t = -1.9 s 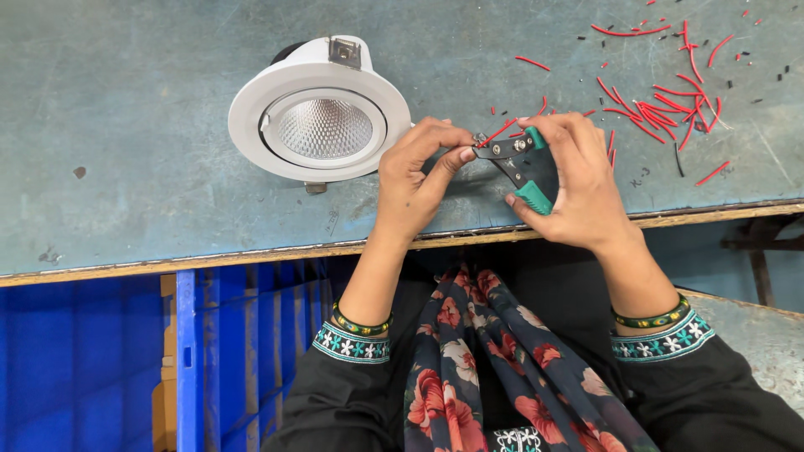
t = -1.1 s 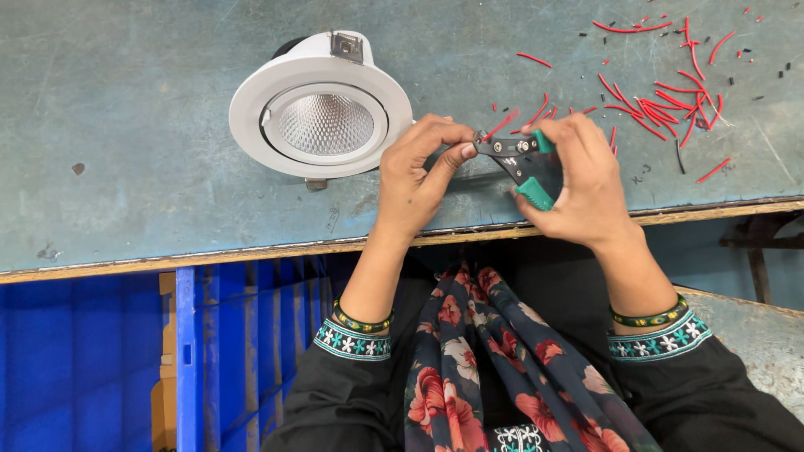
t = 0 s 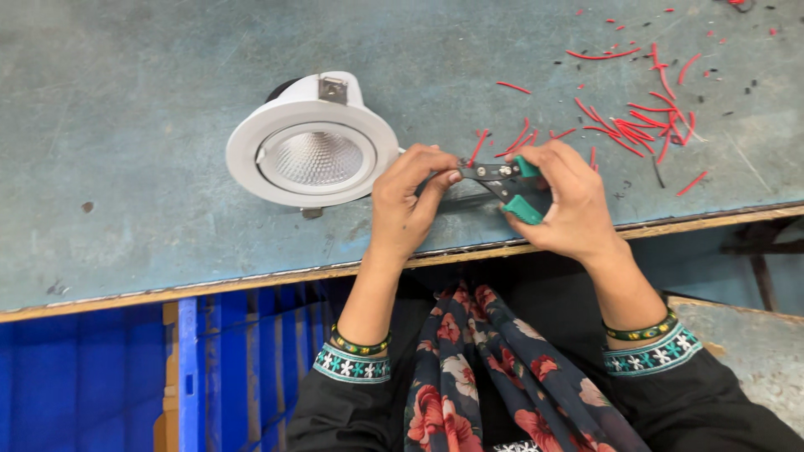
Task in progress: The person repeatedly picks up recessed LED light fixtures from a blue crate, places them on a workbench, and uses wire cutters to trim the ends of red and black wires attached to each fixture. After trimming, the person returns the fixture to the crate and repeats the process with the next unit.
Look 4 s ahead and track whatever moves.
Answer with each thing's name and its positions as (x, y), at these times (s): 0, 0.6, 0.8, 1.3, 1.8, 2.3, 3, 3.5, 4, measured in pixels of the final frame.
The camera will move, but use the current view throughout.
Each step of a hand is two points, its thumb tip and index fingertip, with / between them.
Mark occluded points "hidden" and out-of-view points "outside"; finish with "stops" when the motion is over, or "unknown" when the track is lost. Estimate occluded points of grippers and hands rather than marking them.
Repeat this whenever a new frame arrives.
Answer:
green-handled wire cutters: (502, 182) (502, 185) (501, 186) (501, 185) (520, 186) (556, 165) (517, 161) (501, 168) (503, 166)
right hand: (509, 208)/(513, 155) (505, 220)/(509, 156) (506, 220)/(509, 156) (510, 220)/(514, 156) (515, 207)/(523, 155) (526, 197)/(556, 150) (524, 190)/(531, 130) (515, 190)/(513, 132) (516, 178)/(517, 138)

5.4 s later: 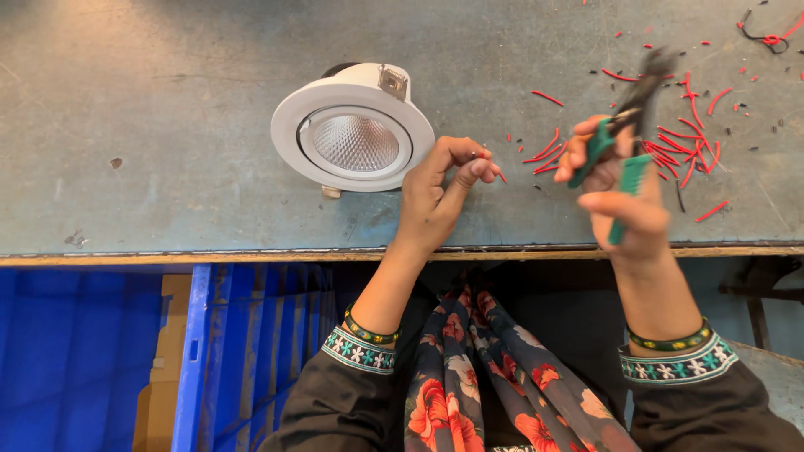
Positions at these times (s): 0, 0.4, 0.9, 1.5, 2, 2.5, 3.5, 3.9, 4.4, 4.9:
green-handled wire cutters: (628, 136) (552, 153) (537, 181) (532, 183) (534, 185) (535, 189) (694, 168) (701, 200) (727, 252) (717, 276)
white round LED downlight: (353, 131) (347, 132) (345, 129) (343, 128) (344, 128) (345, 128) (338, 136) (337, 135) outside outside
left hand: (480, 163)/(482, 159) (496, 173)/(493, 163) (497, 166)/(485, 160) (495, 166)/(487, 157) (496, 166)/(486, 159) (493, 166)/(488, 160) (499, 169)/(487, 142) (377, 140)/(342, 52) outside outside
right hand: (584, 203)/(578, 129) (544, 193)/(564, 134) (545, 217)/(562, 160) (543, 211)/(554, 163) (542, 205)/(555, 167) (535, 216)/(542, 181) (641, 209)/(665, 149) (647, 231)/(687, 167) (670, 261)/(726, 218) (696, 263)/(696, 228)

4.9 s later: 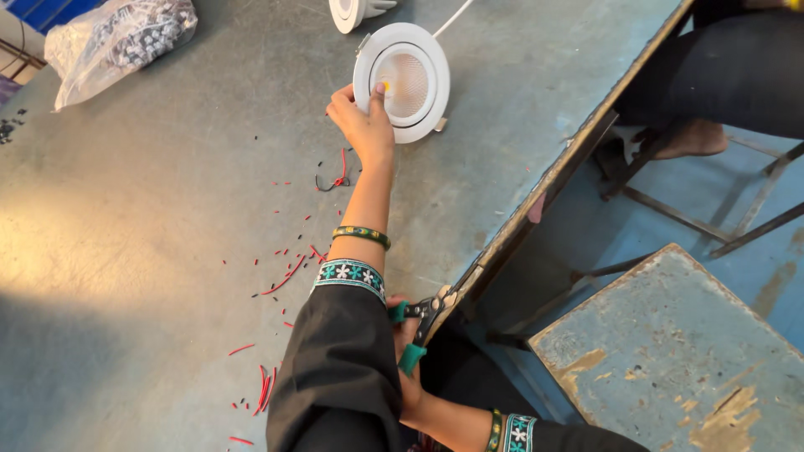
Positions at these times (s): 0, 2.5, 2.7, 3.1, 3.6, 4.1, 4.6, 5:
green-handled wire cutters: (421, 326) hidden hidden (294, 419) (343, 338) (380, 314) (374, 304) (361, 304)
white round LED downlight: hidden outside outside outside outside (133, 446) (213, 443) (203, 447)
left hand: (380, 85)/(358, 85) outside outside outside outside outside/(100, 450) outside outside

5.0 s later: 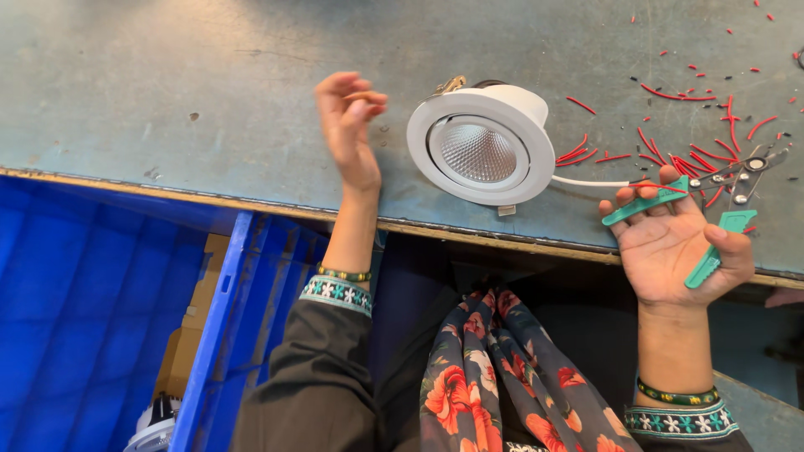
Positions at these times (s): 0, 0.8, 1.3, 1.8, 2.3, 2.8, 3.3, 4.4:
green-handled wire cutters: (716, 201) (706, 191) (707, 191) (717, 199) (726, 199) (724, 195) (708, 203) (602, 209)
white round LED downlight: (482, 142) (426, 124) (421, 59) (424, 38) (414, 32) (472, 41) (508, 70) (487, 80)
left hand: (370, 105)/(358, 73) (401, 88)/(377, 60) (521, 153)/(521, 82) unknown
right hand: (712, 237)/(667, 185) (716, 228)/(658, 180) (718, 226)/(658, 180) (728, 234)/(663, 177) (738, 236)/(671, 173) (737, 234)/(668, 171) (658, 247)/(660, 168) (587, 238)/(621, 176)

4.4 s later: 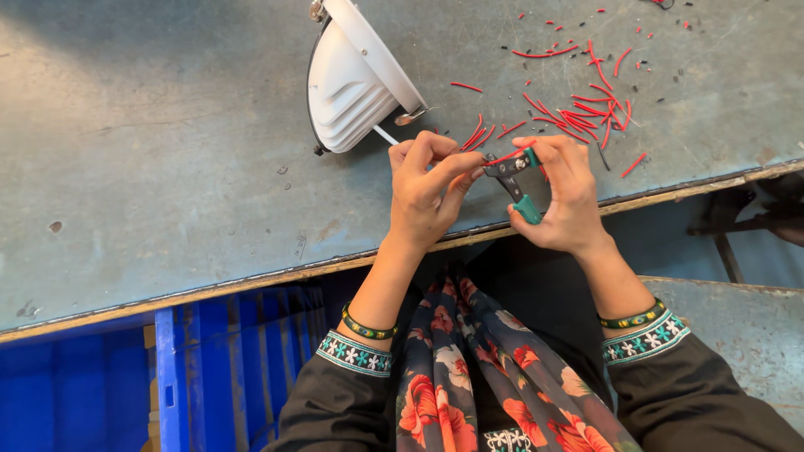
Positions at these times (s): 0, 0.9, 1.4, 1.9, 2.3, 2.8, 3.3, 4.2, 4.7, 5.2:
green-handled wire cutters: (515, 177) (515, 181) (515, 190) (511, 194) (517, 186) (515, 176) stops
white round LED downlight: (359, 78) (359, 78) (359, 78) (359, 78) (359, 78) (366, 89) (367, 93) (364, 93) (368, 93) (378, 98)
left hand: (483, 171)/(480, 160) (480, 174)/(479, 162) (484, 184)/(480, 174) (484, 190)/(481, 182) (484, 182)/(482, 174) (469, 167)/(459, 160) (471, 169)/(461, 159) (472, 172)/(462, 162) stops
right hand: (511, 207)/(521, 142) (509, 209)/(519, 147) (515, 215)/(519, 150) (519, 218)/(517, 169) (513, 212)/(521, 151) (507, 207)/(520, 140) (502, 203)/(510, 153) (503, 204)/(513, 158) (506, 199)/(517, 156) (514, 192)/(521, 157)

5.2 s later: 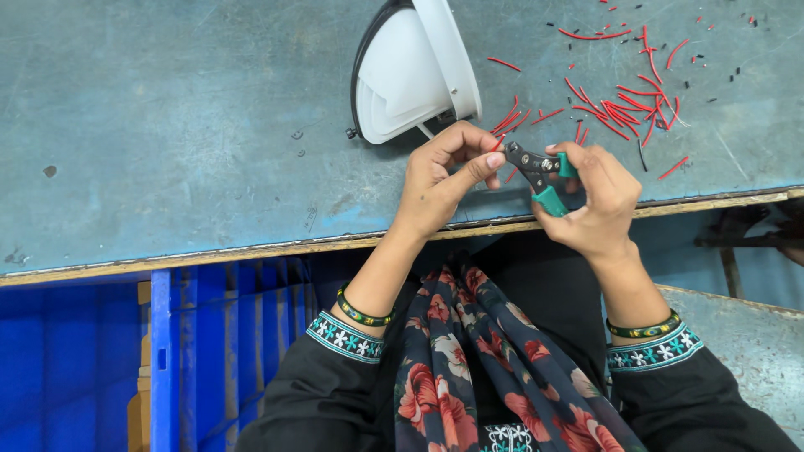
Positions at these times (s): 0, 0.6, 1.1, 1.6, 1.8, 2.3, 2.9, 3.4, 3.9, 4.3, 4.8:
green-handled wire cutters: (539, 173) (535, 191) (569, 164) (559, 177) (545, 182) (545, 184) (545, 180) (546, 181) (545, 183) (534, 209) (583, 179)
left hand: (497, 159)/(496, 153) (499, 166)/(491, 173) (492, 159)/(493, 160) (503, 169)/(491, 159) (504, 170)/(493, 160) (506, 174)/(497, 161) (505, 168)/(503, 159) (504, 166)/(507, 160) (507, 170)/(506, 159) (507, 174)/(499, 171) (497, 165)/(494, 160)
right hand: (540, 187)/(554, 150) (520, 232)/(525, 189) (572, 232)/(526, 174) (551, 212)/(571, 146) (550, 214)/(561, 154) (549, 211)/(553, 161) (544, 205)/(560, 155) (547, 202)/(562, 156) (550, 196)/(558, 167) (529, 252)/(527, 213) (575, 248)/(537, 189)

